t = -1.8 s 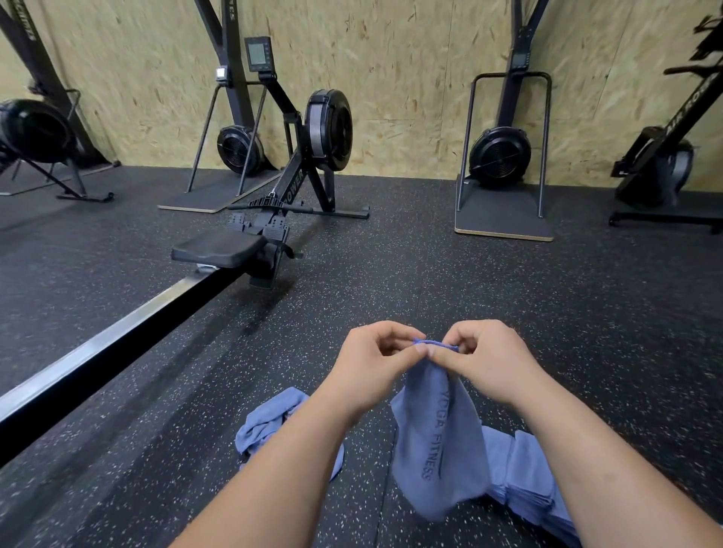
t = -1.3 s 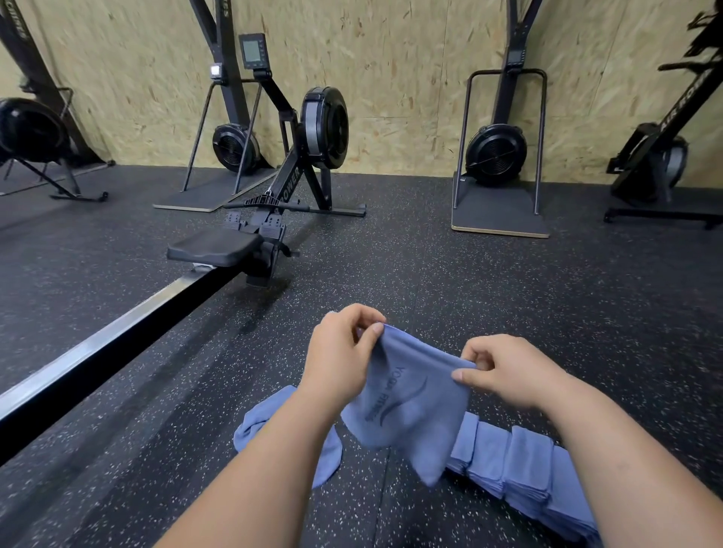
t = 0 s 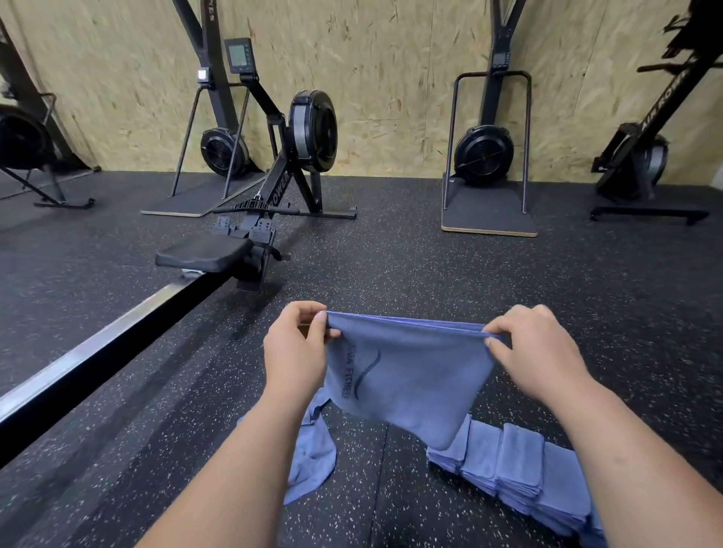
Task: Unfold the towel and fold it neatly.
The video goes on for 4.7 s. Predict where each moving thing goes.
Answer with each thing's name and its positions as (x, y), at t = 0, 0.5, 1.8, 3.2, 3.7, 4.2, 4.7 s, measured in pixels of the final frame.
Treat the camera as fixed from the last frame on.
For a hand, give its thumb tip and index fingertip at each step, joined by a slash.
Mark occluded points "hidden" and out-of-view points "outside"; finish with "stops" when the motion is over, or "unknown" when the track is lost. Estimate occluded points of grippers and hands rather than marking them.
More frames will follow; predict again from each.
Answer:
blue towel with logo: (409, 373) (411, 359) (422, 354) (402, 401) (418, 379) (399, 373) (405, 396)
left hand: (319, 315)/(326, 311) (332, 318)/(330, 314) (326, 312)/(325, 310) (393, 334)/(406, 331) (387, 348)/(388, 325) (369, 325)/(370, 326) (370, 334)/(370, 333)
right hand: (487, 339)/(484, 336) (512, 313)/(506, 306) (513, 295)/(515, 294) (409, 330)/(403, 323) (430, 321)/(428, 317) (451, 333)/(451, 335) (453, 326)/(449, 327)

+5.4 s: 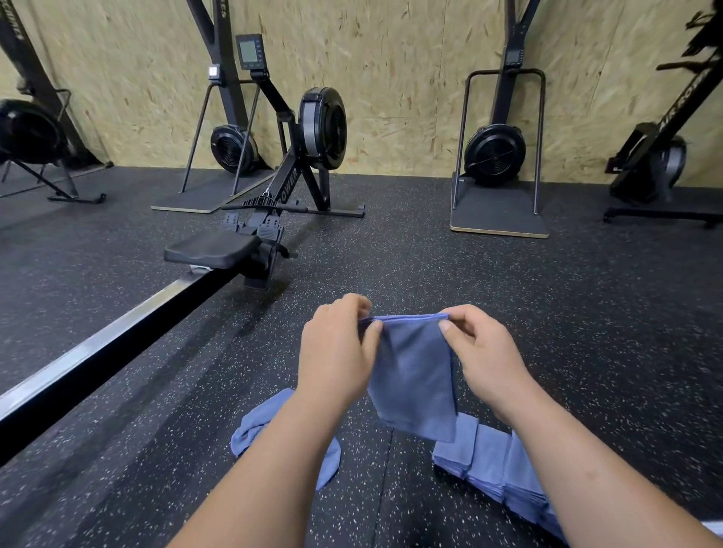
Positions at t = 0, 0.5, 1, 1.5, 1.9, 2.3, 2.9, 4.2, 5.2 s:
blue towel with logo: (412, 375) (421, 423) (393, 370) (382, 351) (389, 350) (384, 354) (401, 395) (408, 358) (411, 380)
left hand: (377, 321)/(370, 309) (405, 345)/(402, 344) (335, 304)/(336, 311) (297, 302)/(302, 309) (287, 307)/(293, 311) (302, 301)/(307, 305) (374, 308)/(383, 308) (386, 315)/(381, 306) (413, 331)/(416, 336)
right hand: (444, 324)/(437, 320) (424, 385)/(420, 372) (463, 415)/(472, 410) (466, 355)/(462, 356) (477, 329)/(466, 331) (462, 358)/(458, 362) (452, 425)/(443, 400) (449, 347)/(447, 333) (441, 330)/(439, 329)

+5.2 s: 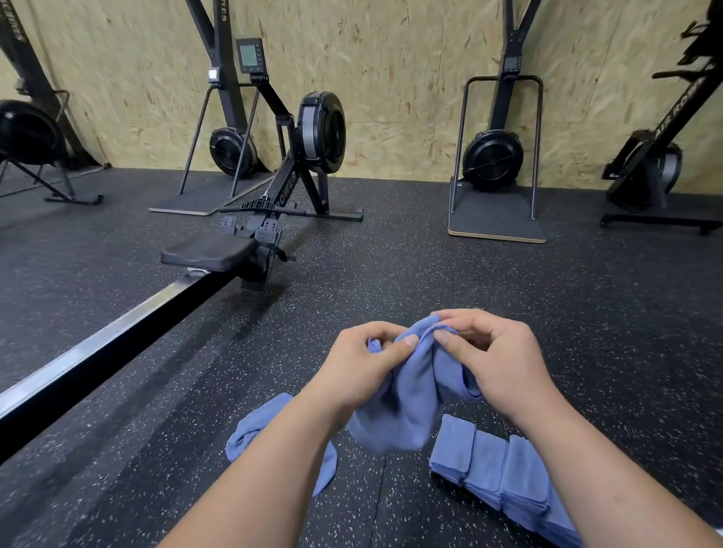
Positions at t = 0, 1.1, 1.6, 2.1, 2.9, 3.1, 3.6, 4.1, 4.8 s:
blue towel with logo: (409, 386) (412, 389) (419, 394) (431, 352) (433, 363) (433, 375) (432, 368) (429, 366) (427, 342)
left hand: (411, 337)/(414, 342) (399, 331)/(406, 337) (419, 343)/(431, 340) (347, 303)/(347, 319) (342, 305)/(332, 314) (357, 327)/(345, 336) (334, 328)/(324, 304) (348, 369)/(356, 336) (342, 320)/(342, 330)
right hand: (439, 336)/(438, 335) (431, 353)/(436, 344) (434, 350)/(428, 316) (515, 310)/(519, 308) (525, 313)/(530, 314) (514, 323)/(519, 325) (512, 327)/(506, 311) (502, 375)/(490, 337) (507, 326)/(512, 311)

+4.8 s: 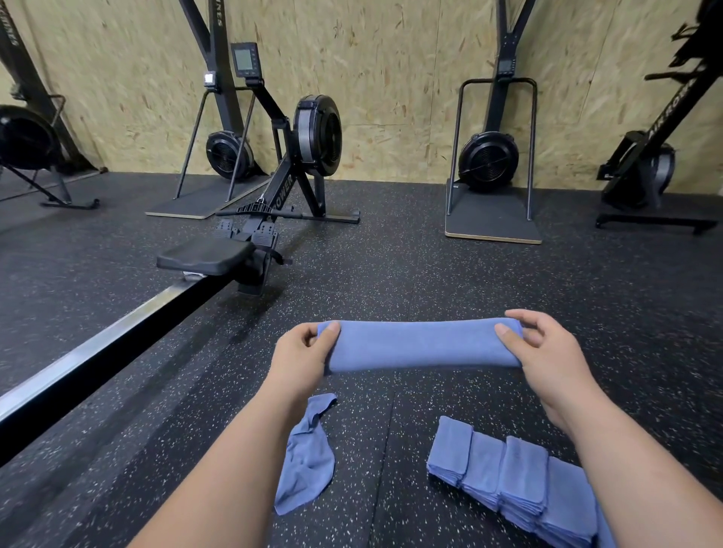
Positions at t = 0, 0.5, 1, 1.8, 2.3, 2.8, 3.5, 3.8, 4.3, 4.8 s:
blue towel with logo: (420, 345) (416, 359) (424, 371) (406, 337) (467, 349) (503, 433) (464, 506) (461, 504) (484, 501) (481, 455)
left hand: (336, 323)/(337, 333) (334, 325)/(317, 363) (356, 354)/(351, 366) (409, 331)/(386, 351) (430, 354)/(433, 350) (476, 411)/(483, 392) (499, 469)/(479, 441) (471, 468)/(461, 443) (480, 488)/(468, 479) (479, 445)/(475, 454)
right hand: (500, 327)/(504, 313) (493, 335)/(496, 335) (487, 349)/(497, 342) (440, 349)/(424, 325) (481, 348)/(509, 327) (522, 461)/(537, 427) (475, 509)/(487, 492) (475, 496)/(480, 494) (495, 480)/(514, 449) (499, 444)/(513, 431)

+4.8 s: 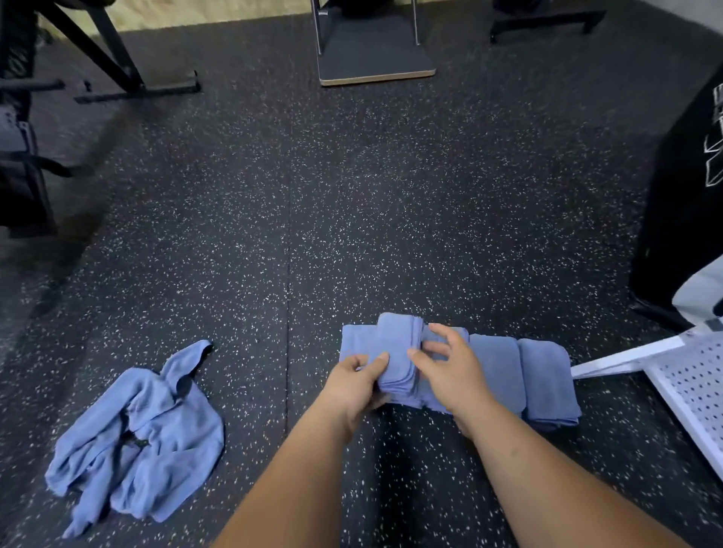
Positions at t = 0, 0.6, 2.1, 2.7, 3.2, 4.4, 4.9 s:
blue towel with logo: (398, 350) (402, 358) (403, 368) stops
blue towel with logo: (169, 454) (169, 454) (169, 454) (164, 496) outside outside (358, 518)
left hand: (388, 359)/(384, 370) (393, 377)/(391, 341) (171, 541)/(164, 492) (102, 491)/(106, 480) outside (182, 512)/outside (170, 382)/(173, 413)
right hand: (411, 352)/(426, 327) (409, 379)/(411, 343) (193, 487)/(206, 444) (159, 513)/(148, 454) outside outside (373, 433)/(385, 452)

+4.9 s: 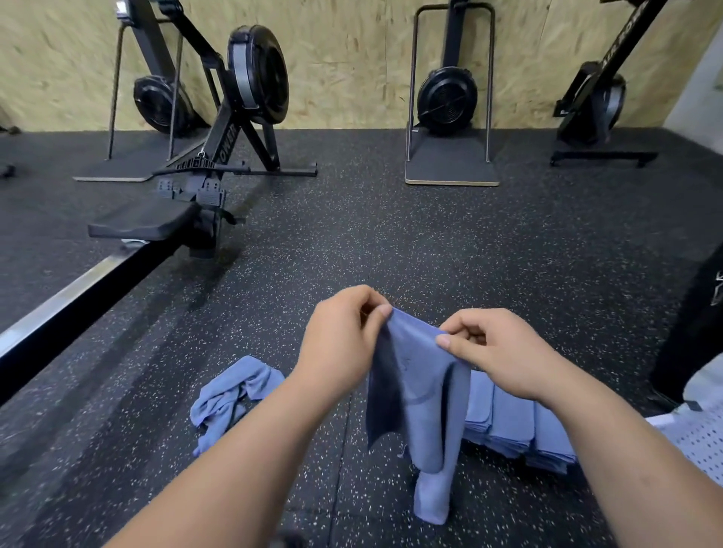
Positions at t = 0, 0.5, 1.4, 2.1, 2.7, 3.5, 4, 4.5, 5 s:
blue towel with logo: (420, 401) (431, 369) (435, 380) (415, 355) (400, 349) (396, 384) (421, 398) (404, 379) (412, 356)
left hand: (384, 306)/(384, 314) (385, 313)/(389, 291) (407, 337)/(415, 311) (345, 291)/(350, 301) (339, 292)/(341, 293) (404, 318)/(406, 305) (403, 324)/(410, 313) (386, 316)/(388, 303) (332, 303)/(339, 289)
right hand: (439, 342)/(442, 348) (442, 323)/(444, 327) (422, 338)/(426, 340) (468, 321)/(471, 322) (477, 290)/(470, 286) (419, 325)/(427, 321) (423, 337)/(418, 334) (435, 342)/(436, 332) (494, 321)/(499, 318)

